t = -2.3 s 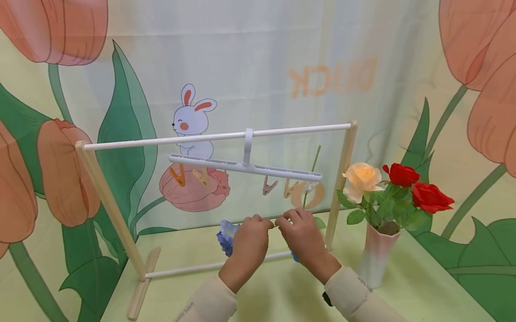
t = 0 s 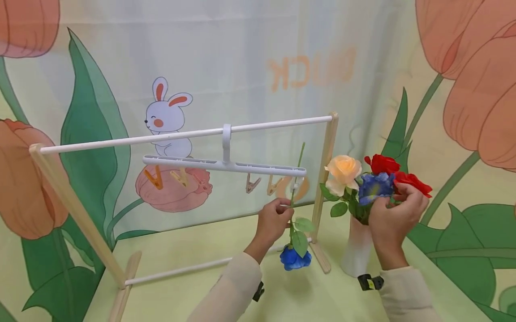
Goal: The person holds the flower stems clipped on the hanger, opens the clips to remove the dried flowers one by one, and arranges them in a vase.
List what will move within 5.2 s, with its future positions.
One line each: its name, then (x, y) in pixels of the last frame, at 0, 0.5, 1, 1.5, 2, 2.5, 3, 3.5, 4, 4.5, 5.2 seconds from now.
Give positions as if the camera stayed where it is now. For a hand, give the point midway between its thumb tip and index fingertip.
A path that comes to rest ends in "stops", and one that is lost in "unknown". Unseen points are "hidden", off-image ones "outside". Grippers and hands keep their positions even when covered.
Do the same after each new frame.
blue-purple iris flower: (377, 189) (379, 209) stops
blue rose with leafy stem: (295, 255) (299, 255) (295, 259) (296, 260) (291, 266) (264, 278) (232, 275) (208, 262) (207, 237) (259, 180) (375, 143)
left hand: (291, 204) (294, 204) (292, 202) (293, 202) (288, 208) (275, 222) (260, 225) (258, 227) (264, 219) (284, 230) (331, 233)
right hand: (382, 191) (313, 185) (295, 177) (296, 176) (296, 177) (294, 177) (284, 199) (270, 221) (273, 217) (298, 207) (361, 191)

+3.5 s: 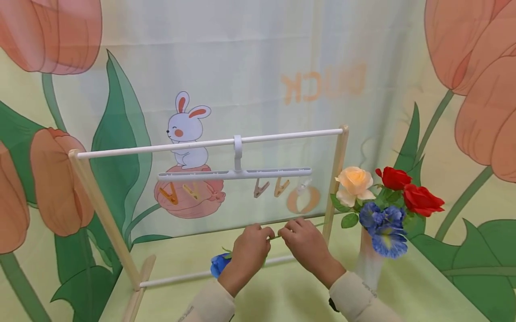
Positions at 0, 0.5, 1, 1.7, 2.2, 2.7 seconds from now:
blue rose with leafy stem: (222, 265) (221, 240) (272, 187) (385, 155) (427, 131) (372, 183)
left hand: (270, 233) (275, 226) (295, 237) (342, 243) (368, 231) (369, 227)
right hand: (281, 229) (284, 224) (309, 216) (371, 201) (390, 189) (375, 202)

